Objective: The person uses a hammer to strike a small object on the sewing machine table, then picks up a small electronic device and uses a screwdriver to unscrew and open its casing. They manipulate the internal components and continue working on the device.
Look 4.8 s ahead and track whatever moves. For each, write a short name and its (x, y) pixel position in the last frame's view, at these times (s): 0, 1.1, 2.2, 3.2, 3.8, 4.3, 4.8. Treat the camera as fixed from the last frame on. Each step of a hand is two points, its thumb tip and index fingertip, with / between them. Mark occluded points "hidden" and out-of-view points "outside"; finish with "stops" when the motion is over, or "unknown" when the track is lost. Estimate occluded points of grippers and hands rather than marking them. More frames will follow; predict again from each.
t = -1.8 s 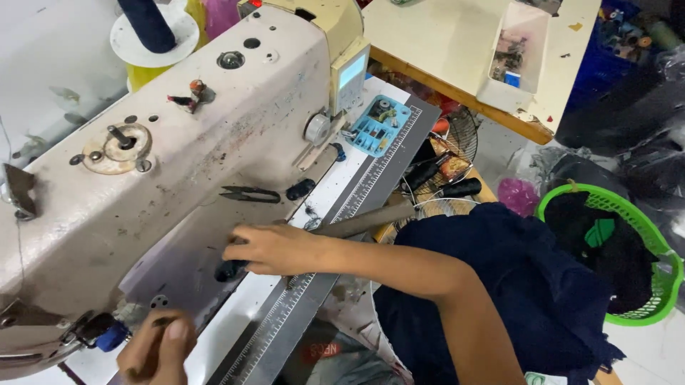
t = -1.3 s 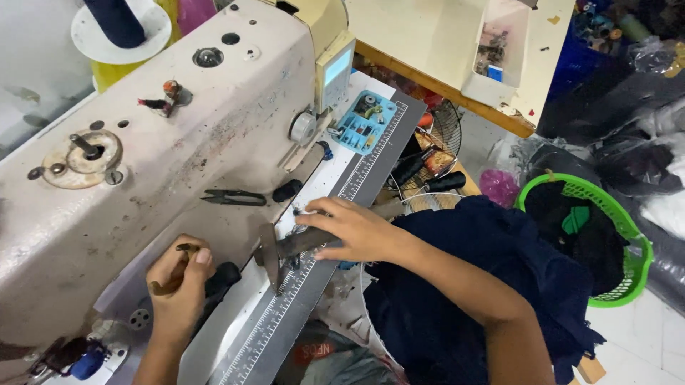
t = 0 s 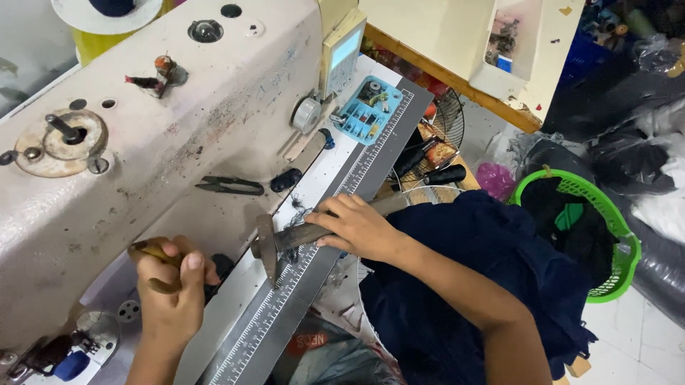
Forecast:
wooden-handled hammer: (319, 229) (321, 222) (321, 222) (321, 222) (302, 230) (242, 238) (197, 225)
small black oval electronic device: (219, 269) (207, 361) (147, 342) (195, 289) (186, 299) stops
pliers with yellow-brown handles: (163, 264) outside outside (126, 259) (126, 259) (135, 254) (153, 258)
left hand: (195, 255)/(173, 256) (139, 370)/(111, 365) outside (145, 238)/(170, 270) (165, 243)/(166, 277) (174, 246)/(159, 274) (185, 255)/(183, 263)
right hand: (319, 244)/(307, 218) (214, 341)/(186, 332) (170, 334)/(156, 307) (209, 292)/(205, 256) (307, 239)/(309, 224) (258, 241)/(260, 223) (223, 245)/(223, 239)

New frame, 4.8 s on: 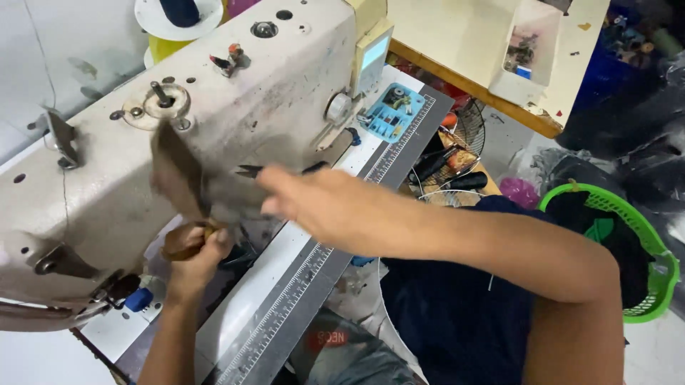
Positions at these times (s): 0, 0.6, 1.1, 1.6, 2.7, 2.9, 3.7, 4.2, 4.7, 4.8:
wooden-handled hammer: (246, 196) (216, 157) (225, 168) (227, 155) (268, 75) (254, 195) (247, 177) (269, 186) (257, 211) (259, 172)
pliers with yellow-brown handles: (198, 236) (193, 237) (191, 247) (206, 247) (199, 245) (208, 246) (206, 246) (209, 246) (198, 250) (210, 250)
left hand: (224, 235)/(222, 243) (219, 234)/(209, 253) (217, 241)/(207, 258) (232, 243)/(226, 253) (225, 241)/(216, 256) (233, 247)/(228, 253) (227, 248)/(225, 254) (239, 241)/(226, 256) (223, 244)/(212, 260) (238, 247)/(231, 257)
right hand: (274, 201)/(271, 201) (277, 173)/(251, 159) (289, 178)/(251, 162) (285, 164)/(249, 142) (324, 137)/(309, 97) (278, 202)/(275, 199) (294, 196)/(270, 172) (315, 210)/(285, 179) (282, 226)/(271, 202) (304, 189)/(285, 172)

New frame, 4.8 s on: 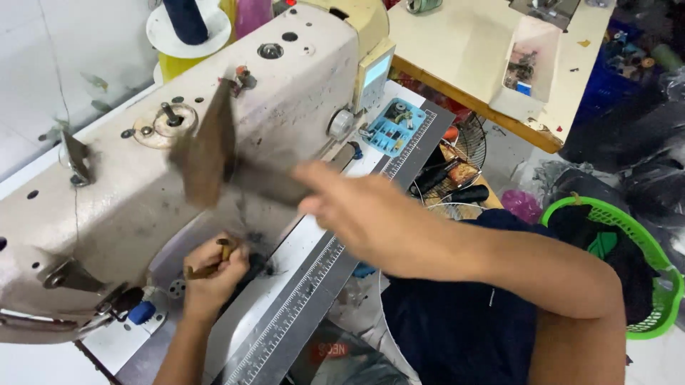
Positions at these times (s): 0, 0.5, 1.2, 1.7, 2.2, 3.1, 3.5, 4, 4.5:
wooden-handled hammer: (268, 184) (288, 146) (257, 218) (264, 214) (276, 207) (272, 196) (262, 218) (247, 258) (242, 223)
pliers with yellow-brown handles: (217, 258) (211, 251) (215, 249) (208, 255) (207, 261) (206, 262) (195, 262) stops
left hand: (244, 254)/(237, 265) (237, 247)/(236, 256) (236, 247)/(233, 260) (228, 259)/(228, 254) (232, 255)/(220, 271) (226, 259)/(224, 268) (218, 252)/(211, 273) (229, 272)/(192, 240) (213, 263)/(213, 273)
right hand: (312, 203)/(294, 185) (338, 166)/(305, 154) (291, 238)/(273, 210) (301, 230)/(283, 211) (312, 228)/(293, 203) (312, 215)/(287, 189) (287, 237)/(294, 234) (274, 263)/(266, 254) (273, 237)/(251, 217)

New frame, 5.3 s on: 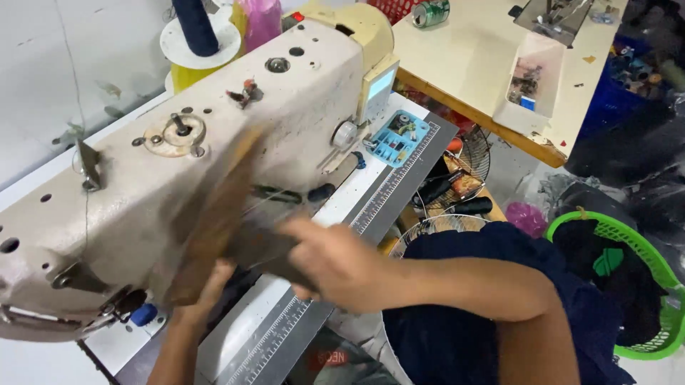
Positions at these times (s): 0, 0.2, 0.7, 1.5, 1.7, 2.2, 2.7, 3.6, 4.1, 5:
wooden-handled hammer: (268, 252) (264, 278) (275, 219) (281, 266) (346, 193) (361, 218) (313, 247) (320, 242) stops
small black oval electronic device: (242, 281) (242, 281) (242, 281) (242, 281) (242, 281) (242, 281) (242, 281) (250, 288) outside outside
pliers with yellow-brown handles: (201, 266) (202, 266) (207, 266) (208, 266) (208, 267) (197, 262) (202, 366) (354, 310) (324, 383) outside
left hand: (221, 256)/(217, 261) (222, 255)/(219, 253) (218, 263)/(209, 279) (237, 264)/(232, 256) (230, 265)/(231, 268) (221, 252)/(221, 268) (221, 350)/(216, 369) (241, 316)/(230, 287) outside/(232, 350) outside/(253, 375)
right hand: (293, 256)/(272, 244) (277, 315)/(258, 264) (303, 263)/(276, 201) (306, 283)/(278, 243) (321, 247)/(368, 178) (373, 238)/(346, 218) (317, 261)/(310, 236) (363, 300)/(348, 289) (348, 384)/(350, 364) outside

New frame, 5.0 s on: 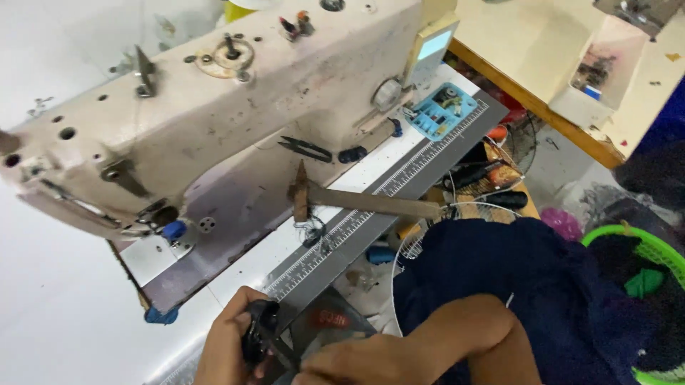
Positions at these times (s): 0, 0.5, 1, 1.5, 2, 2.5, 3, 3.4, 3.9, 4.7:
small black oval electronic device: (258, 332) (321, 350) (340, 369) (327, 381) (334, 383) (331, 377) (322, 374) (328, 369) (331, 369) (318, 375)
pliers with yellow-brown handles: (284, 354) hidden hidden hidden hidden hidden hidden hidden hidden (321, 330)
left hand: (243, 321)/(267, 310) (315, 324)/(327, 341) (329, 382)/(334, 384) (321, 362)/(335, 374) (330, 361)/(340, 373) (315, 358)/(333, 364) (322, 352)/(332, 366) (322, 349)/(338, 360) (333, 365)/(342, 361) (312, 350)/(334, 366)

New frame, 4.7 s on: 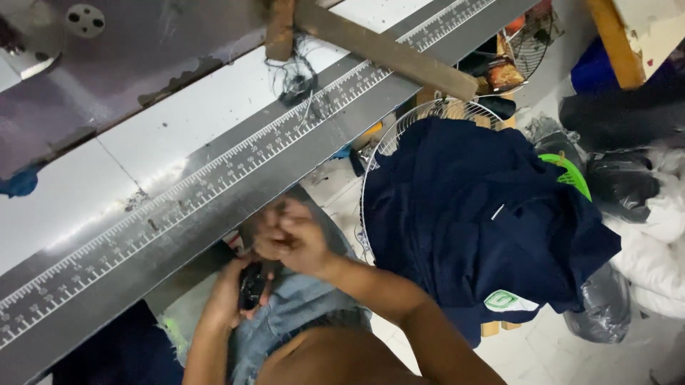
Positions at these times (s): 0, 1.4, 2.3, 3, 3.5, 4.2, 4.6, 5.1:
small black oval electronic device: (252, 286) (270, 356) (267, 353) (262, 364) (262, 363) (257, 368) (263, 363) (252, 343)
pliers with yellow-brown handles: (268, 237) (357, 349) (336, 332) (325, 359) (316, 363) outside outside (262, 371)
left hand: (246, 256)/(271, 276) (269, 305)/(293, 334) (249, 305)/(292, 323) (258, 311)/(291, 351) (260, 307)/(292, 347) (259, 314)/(283, 355) (270, 324)/(288, 350) (249, 299)/(277, 329)
right hand: (283, 226)/(280, 228) (444, 345)/(416, 340) (413, 321)/(386, 315) (418, 358)/(384, 353) (416, 379)/(384, 372) outside outside outside

